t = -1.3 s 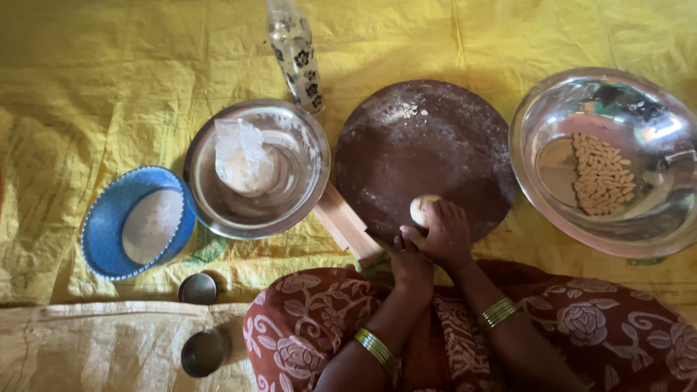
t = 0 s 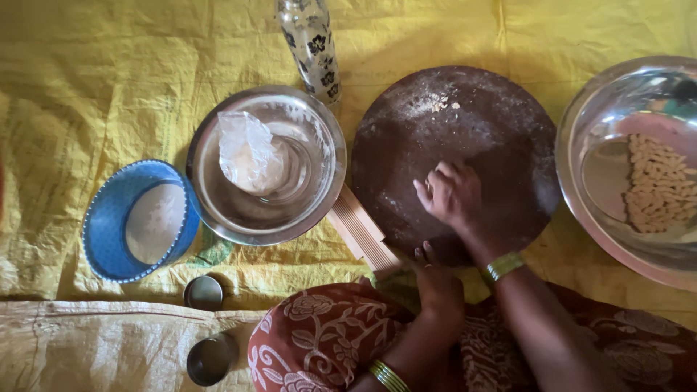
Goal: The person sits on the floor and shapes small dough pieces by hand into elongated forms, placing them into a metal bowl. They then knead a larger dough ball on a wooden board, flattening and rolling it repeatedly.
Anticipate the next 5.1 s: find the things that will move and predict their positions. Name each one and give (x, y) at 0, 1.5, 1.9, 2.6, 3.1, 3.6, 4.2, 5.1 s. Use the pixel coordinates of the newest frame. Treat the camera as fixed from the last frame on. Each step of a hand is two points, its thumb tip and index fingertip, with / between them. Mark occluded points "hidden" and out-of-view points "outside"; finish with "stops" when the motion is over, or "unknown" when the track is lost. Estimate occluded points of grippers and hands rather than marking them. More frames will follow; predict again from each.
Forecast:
small pale dough ball: (432, 191) (473, 195) (484, 214) (475, 180) (466, 215) (463, 216) (452, 178) (483, 209)
left hand: (452, 299)/(442, 279) (457, 299)/(447, 273) (458, 298)/(445, 271) (460, 306)/(444, 280) (460, 295)/(445, 267) (465, 296)/(452, 264) (464, 306)/(448, 278) (464, 308)/(459, 272)
right hand: (416, 180)/(437, 190) (466, 218)/(467, 200) (469, 221)/(504, 194) (484, 131)/(482, 154) (451, 222)/(456, 225) (454, 214)/(472, 204) (432, 150)/(450, 160) (448, 254)/(477, 219)

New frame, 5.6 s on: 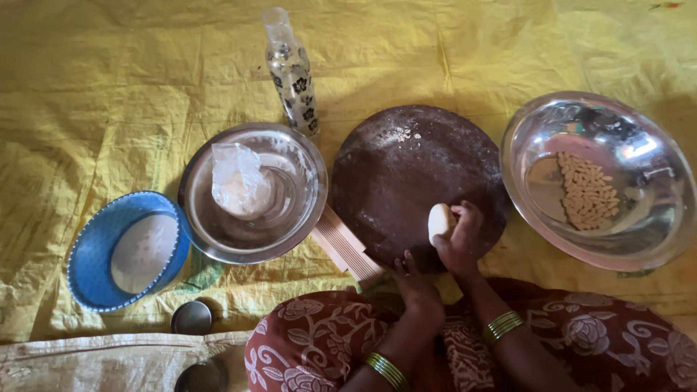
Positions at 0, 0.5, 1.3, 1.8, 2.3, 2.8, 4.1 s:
small pale dough ball: (440, 223) (430, 221) (415, 217) (417, 213) (410, 210) (403, 187) (418, 207)
left hand: (434, 301)/(422, 281) (431, 301)/(418, 280) (431, 296)/(421, 269) (427, 311)/(415, 281) (435, 295)/(420, 265) (442, 306)/(419, 282) (432, 300)/(419, 275)
right hand: (437, 232)/(453, 210) (398, 209)/(402, 201) (404, 223)/(417, 213) (412, 219)/(418, 222) (396, 228)/(420, 193) (389, 183)/(402, 181) (407, 219)/(416, 213)

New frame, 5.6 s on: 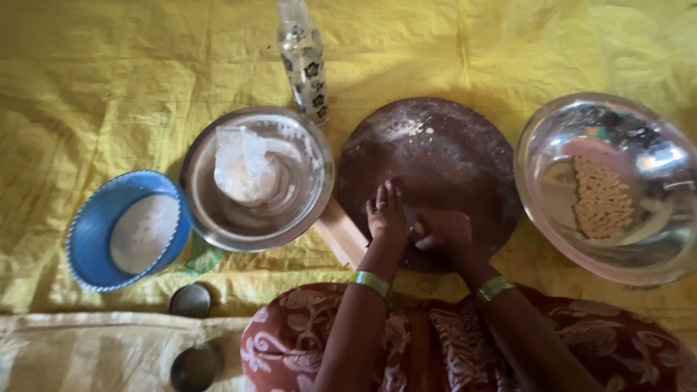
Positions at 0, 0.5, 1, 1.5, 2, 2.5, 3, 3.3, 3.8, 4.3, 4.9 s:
small pale dough ball: (421, 228) (430, 218) (440, 213) (432, 208) (428, 199) (424, 191) (445, 228) (450, 194) (457, 209) hidden hidden
left hand: (402, 224)/(397, 187) (410, 226)/(399, 185) (400, 237)/(396, 188) (407, 249)/(398, 187) (408, 256)/(397, 192) (405, 256)/(396, 190) (409, 249)/(400, 189) (411, 260)/(399, 190) (410, 246)/(403, 182) (411, 257)/(400, 187) (409, 255)/(401, 188)
right hand: (417, 239)/(423, 223) (432, 232)/(436, 220) (445, 223)/(452, 209) (429, 217)/(439, 194) (390, 184)/(404, 184) (409, 187)/(423, 189) (420, 243)/(430, 240) (456, 220)/(453, 202) (467, 215)/(484, 203) (403, 178)/(421, 184) (430, 196)/(443, 206)

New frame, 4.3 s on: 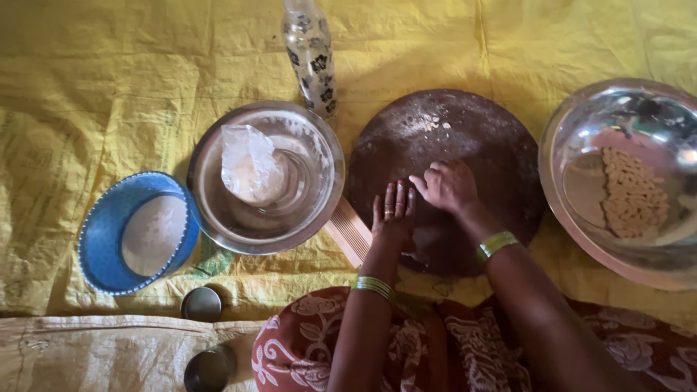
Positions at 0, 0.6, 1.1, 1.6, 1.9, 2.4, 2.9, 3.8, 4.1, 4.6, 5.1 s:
small pale dough ball: hidden hidden hidden (449, 205) (455, 197) (462, 216) (468, 196) (472, 224) (476, 226) hidden hidden
right hand: (413, 177)/(433, 182) (443, 197)/(456, 208) (440, 243)/(447, 241) (459, 200)/(457, 189) (459, 185)/(463, 184) (470, 219)/(462, 203) (419, 202)/(430, 200) (468, 221)/(476, 232) (488, 225)/(500, 220) (415, 181)/(423, 180) (426, 172)/(437, 176)

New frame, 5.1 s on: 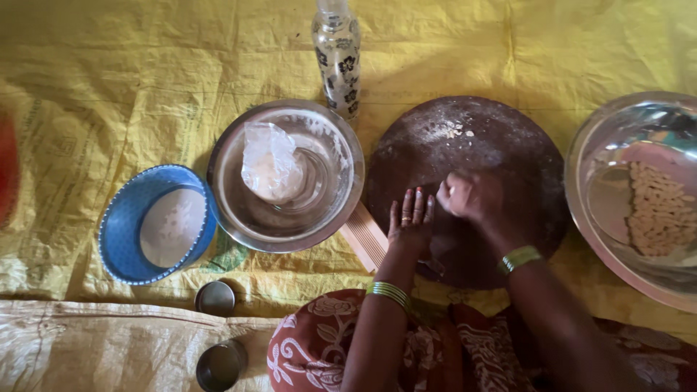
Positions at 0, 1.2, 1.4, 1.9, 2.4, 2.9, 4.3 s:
small pale dough ball: hidden (451, 227) (455, 226) (465, 225) (477, 224) (480, 213) hidden
left hand: (434, 265)/(430, 197) (431, 245)/(431, 194) (429, 264)/(430, 200) (432, 239)/(432, 194) (435, 269)/(429, 197) stops
right hand: (445, 180)/(457, 185) (440, 226)/(454, 216) (441, 202)/(451, 203) (442, 239)/(454, 243) (456, 241)/(467, 228) (478, 223)/(501, 208) (449, 231)/(461, 234)

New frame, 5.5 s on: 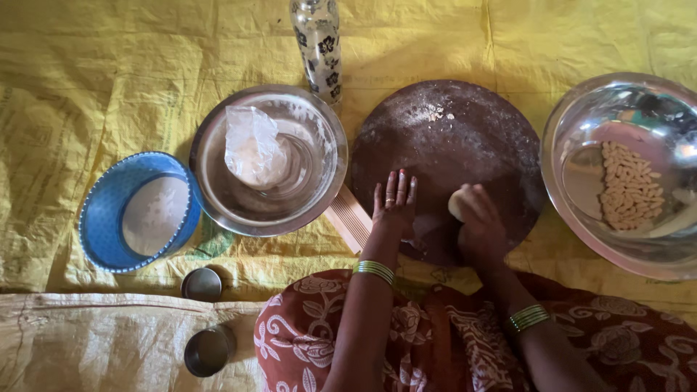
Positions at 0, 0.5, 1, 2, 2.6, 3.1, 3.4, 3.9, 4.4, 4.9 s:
small pale dough ball: (461, 204) (435, 179) (474, 192) (474, 196) (462, 201) (464, 183) (437, 179) (469, 184) (456, 204) hidden
left hand: (421, 252)/(412, 177) (411, 235)/(412, 179) (416, 241)/(411, 177) (419, 227)/(412, 177) (428, 234)/(413, 176) (429, 230)/(413, 178) (426, 240)/(412, 178) (427, 240)/(411, 179) (425, 232)/(411, 179) (425, 244)/(410, 180)
right hand: (466, 213)/(454, 197) (422, 173)/(433, 173) (423, 185)/(433, 187) (479, 195)/(478, 192) (468, 207)/(463, 193) (423, 196)/(425, 176) (427, 157)/(434, 161) (477, 168)/(481, 171) (454, 209)/(463, 183) (433, 162)/(442, 167)

